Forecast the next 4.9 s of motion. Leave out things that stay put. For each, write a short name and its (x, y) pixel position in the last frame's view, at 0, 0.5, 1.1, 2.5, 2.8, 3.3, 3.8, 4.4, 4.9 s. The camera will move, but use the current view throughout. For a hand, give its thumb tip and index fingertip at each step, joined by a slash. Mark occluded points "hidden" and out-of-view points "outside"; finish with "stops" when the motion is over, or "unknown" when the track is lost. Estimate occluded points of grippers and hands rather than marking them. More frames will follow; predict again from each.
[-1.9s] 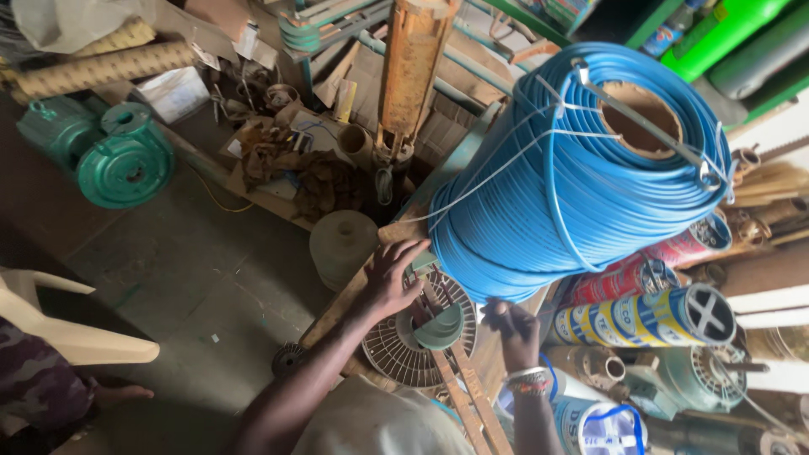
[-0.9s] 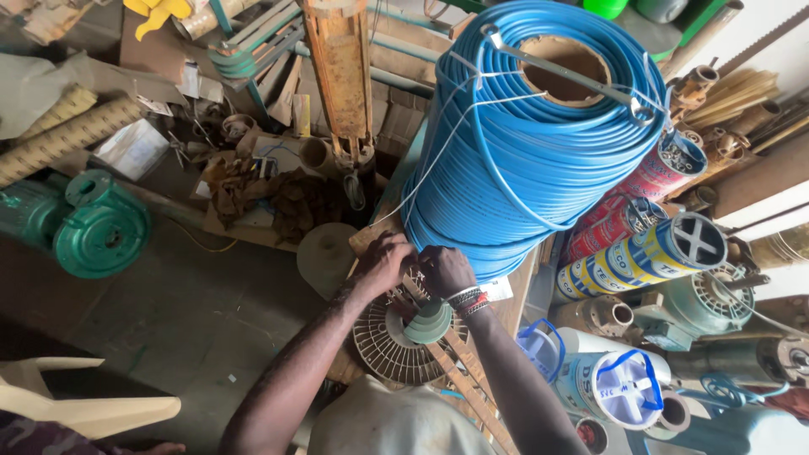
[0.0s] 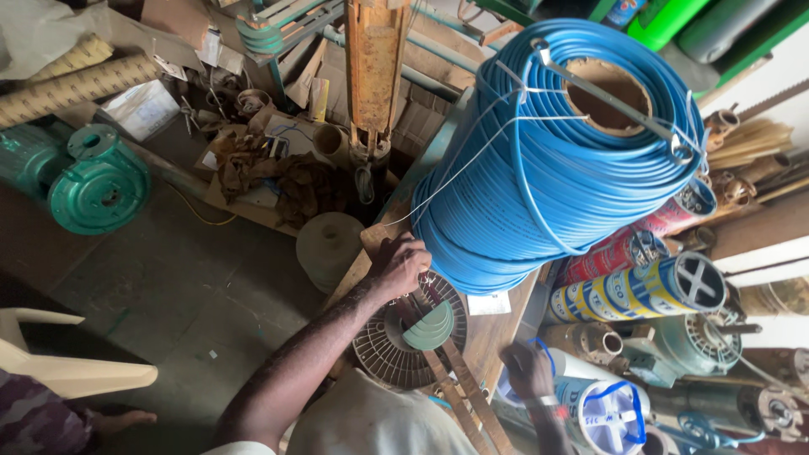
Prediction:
wooden coil winding jig with green stepped formers and red wire: (417, 303) (415, 301) (411, 295) (384, 302) (395, 302) (404, 296) (408, 296) (430, 219) (443, 211)
small metal spanner: hidden hidden hidden (499, 363) (476, 341) (485, 320) (494, 310) (495, 273) (481, 279)
left hand: (424, 265)/(428, 266) (392, 287)/(378, 274) (399, 344)/(398, 292) (361, 324)/(382, 306) (369, 316)/(396, 302) (375, 304)/(410, 294) (379, 307)/(411, 293) (399, 219)/(421, 208) (414, 214)/(430, 205)
right hand: (503, 352)/(503, 351) (452, 396)/(462, 383) (486, 372)/(468, 370) (514, 390)/(509, 372) (493, 355)/(481, 339) (503, 325)/(485, 314) (507, 313)/(495, 303) (504, 287)/(504, 274) (489, 288)/(489, 279)

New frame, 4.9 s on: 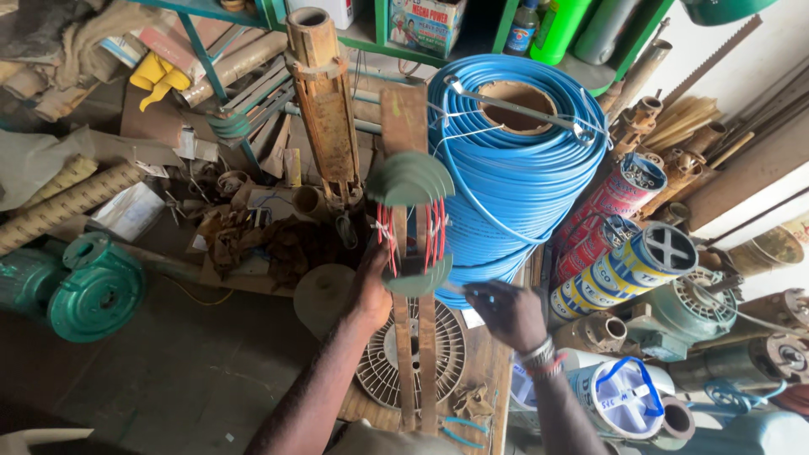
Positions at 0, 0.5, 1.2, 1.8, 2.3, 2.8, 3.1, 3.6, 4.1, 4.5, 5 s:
wooden coil winding jig with green stepped formers and red wire: (412, 238) (408, 261) (425, 286) (420, 289) (434, 298) (394, 287) (391, 276) (401, 276) (406, 298) (415, 343) (424, 346)
small metal spanner: (460, 291) hidden hidden hidden hidden (501, 354) (474, 394) hidden hidden hidden hidden
left hand: (386, 245)/(400, 235) (382, 259)/(390, 246) (390, 278)/(399, 278) (396, 283)/(404, 287) (400, 287)/(411, 280) (367, 289)/(378, 277) (366, 280)/(375, 272) (372, 291)/(393, 275) (418, 330)/(432, 325) (426, 369)/(440, 350) (429, 377)/(438, 369)
right hand: (469, 298)/(467, 290) (430, 343)/(418, 334) (408, 281)/(406, 268) (486, 338)/(476, 332) (409, 305)/(401, 288) (492, 363)/(496, 363) (468, 366)/(475, 350) (430, 395)/(450, 357) (451, 424)/(468, 383) (460, 440)/(468, 389) (466, 454)/(469, 406)

